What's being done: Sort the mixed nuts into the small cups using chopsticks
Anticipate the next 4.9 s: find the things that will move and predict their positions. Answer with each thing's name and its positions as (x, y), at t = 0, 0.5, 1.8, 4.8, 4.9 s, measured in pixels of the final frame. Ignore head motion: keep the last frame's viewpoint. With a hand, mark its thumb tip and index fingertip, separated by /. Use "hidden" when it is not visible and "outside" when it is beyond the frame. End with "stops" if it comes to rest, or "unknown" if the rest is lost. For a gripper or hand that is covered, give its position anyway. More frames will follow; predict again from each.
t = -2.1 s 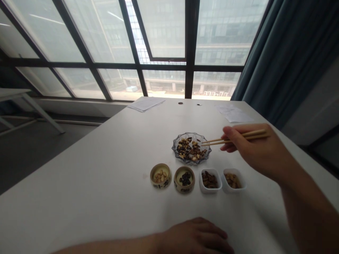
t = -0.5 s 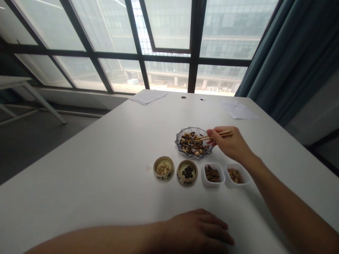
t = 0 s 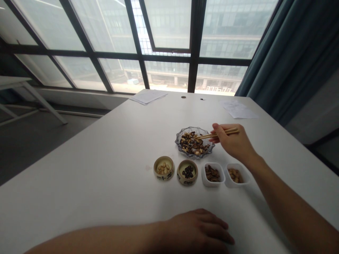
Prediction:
pair of wooden chopsticks: (217, 134) (281, 160) (218, 135) (217, 143) (217, 145)
right hand: (210, 124)/(210, 135) (261, 142)/(255, 153) (209, 126)/(210, 136) (213, 127)/(212, 143) (212, 130)/(212, 145)

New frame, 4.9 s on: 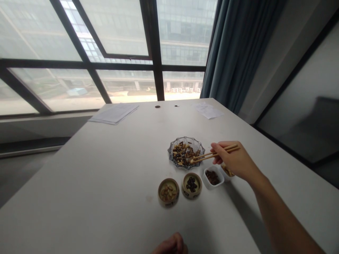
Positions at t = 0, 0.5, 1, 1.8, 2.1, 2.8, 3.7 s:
pair of wooden chopsticks: (216, 154) (211, 154) (214, 152) (211, 154) (209, 155) (207, 155) (224, 164)
pale nut: hidden hidden (192, 161) (188, 162) (187, 161) (185, 160) (174, 167)
right hand: (209, 143)/(210, 154) (206, 144)/(207, 155) (212, 135)/(212, 149) (208, 140)/(209, 151) (203, 143)/(206, 153) (201, 144)/(204, 153) (216, 147)/(213, 158)

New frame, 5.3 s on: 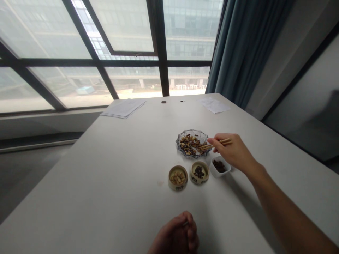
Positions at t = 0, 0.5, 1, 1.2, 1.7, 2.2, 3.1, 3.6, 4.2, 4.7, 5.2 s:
pair of wooden chopsticks: (215, 145) (219, 141) (256, 151) (254, 155) (255, 150) (226, 142) (215, 142) (230, 147) (257, 156) (241, 141) (221, 142)
small brown nut: hidden (200, 145) (217, 155) (222, 163) hidden hidden hidden hidden hidden hidden hidden
small brown nut: hidden hidden hidden hidden hidden hidden (202, 146) (211, 153) (227, 164) hidden hidden
right hand: (208, 139)/(215, 150) (215, 131)/(220, 145) (243, 135)/(244, 154) (239, 139)/(250, 163) (243, 133)/(252, 158) (219, 131)/(221, 146) (211, 132)/(216, 147) unknown

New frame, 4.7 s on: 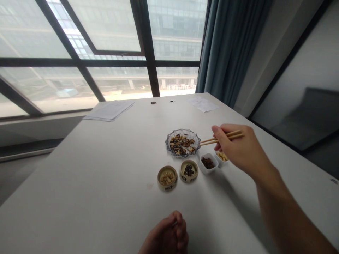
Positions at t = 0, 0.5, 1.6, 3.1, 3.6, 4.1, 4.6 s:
pair of wooden chopsticks: (222, 138) (206, 140) hidden (215, 139) (202, 143) (202, 142) (221, 140)
small brown nut: hidden hidden hidden hidden hidden (188, 146) (195, 145)
right hand: (211, 128)/(217, 145) (198, 132)/(204, 145) unknown

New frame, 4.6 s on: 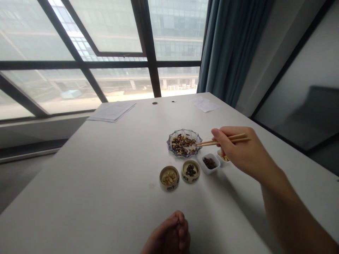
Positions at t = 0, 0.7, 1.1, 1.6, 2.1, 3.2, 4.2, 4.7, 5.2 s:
pair of wooden chopsticks: (222, 140) (239, 150) (238, 146) (207, 143) (201, 144) (239, 152) (238, 153) (232, 140) (205, 141)
small brown nut: (197, 145) (211, 159) hidden hidden hidden hidden hidden hidden hidden
small brown nut: hidden hidden hidden hidden (186, 149) (209, 158) (211, 162) hidden hidden
right hand: (212, 130)/(221, 149) (221, 138)/(241, 162) (222, 135)/(238, 157) (198, 134)/(207, 149) (192, 138)/(201, 151) (223, 141)/(242, 163) (222, 140)/(237, 161) (222, 126)/(219, 143) (198, 133)/(205, 144)

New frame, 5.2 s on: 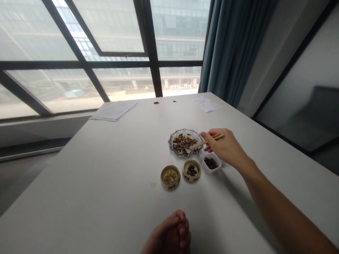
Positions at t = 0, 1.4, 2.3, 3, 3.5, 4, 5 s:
pair of wooden chopsticks: (207, 141) (207, 141) (249, 141) (241, 139) (220, 140) (203, 141) (252, 142)
pale nut: hidden (191, 148) (227, 156) (225, 157) hidden hidden hidden
small brown nut: hidden hidden hidden hidden hidden (189, 146) (210, 152)
right hand: (199, 133)/(206, 144) (199, 131)/(205, 144) (233, 131)/(243, 144) (228, 126)/(234, 140) unknown

